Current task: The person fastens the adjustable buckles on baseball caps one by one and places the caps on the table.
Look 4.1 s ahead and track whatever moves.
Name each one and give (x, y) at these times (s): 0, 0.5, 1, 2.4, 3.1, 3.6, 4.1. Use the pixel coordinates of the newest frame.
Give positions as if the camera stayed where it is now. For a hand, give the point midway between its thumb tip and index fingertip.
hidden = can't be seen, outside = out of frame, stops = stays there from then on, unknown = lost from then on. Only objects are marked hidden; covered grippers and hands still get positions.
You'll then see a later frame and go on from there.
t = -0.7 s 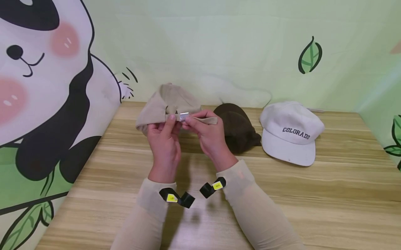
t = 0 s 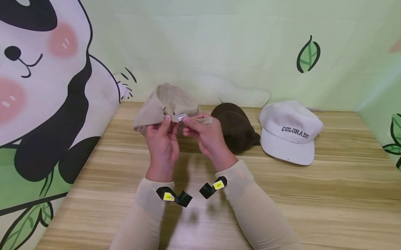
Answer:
left hand: (167, 113) (167, 112) (166, 111) (148, 111) (147, 113) (148, 113) (142, 114)
right hand: (186, 120) (186, 121) (188, 119) (191, 118) (201, 113) (199, 111) (191, 117)

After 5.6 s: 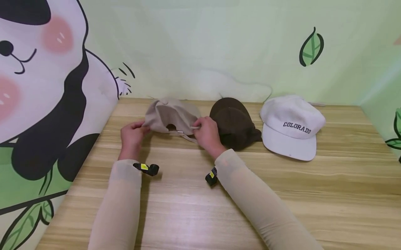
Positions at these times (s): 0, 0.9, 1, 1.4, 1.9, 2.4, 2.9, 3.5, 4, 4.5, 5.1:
left hand: (151, 125) (150, 131) (149, 130) (147, 128) (147, 120) (155, 113) (174, 107) (205, 109) (228, 114) (244, 115) (263, 124)
right hand: (192, 128) (193, 134) (192, 134) (190, 133) (188, 129) (194, 124) (213, 116) (242, 111) (256, 109) (269, 107) (285, 107)

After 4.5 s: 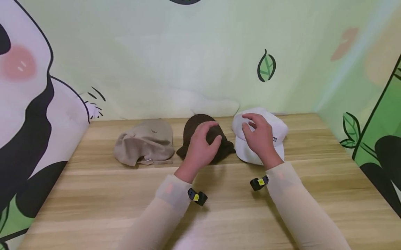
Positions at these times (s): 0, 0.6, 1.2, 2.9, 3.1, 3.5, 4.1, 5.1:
left hand: (215, 129) (233, 136) (242, 142) (244, 158) (243, 158) (244, 159) (255, 170) unknown
right hand: (238, 120) (252, 119) (259, 116) (259, 119) (259, 115) (261, 110) (261, 108) unknown

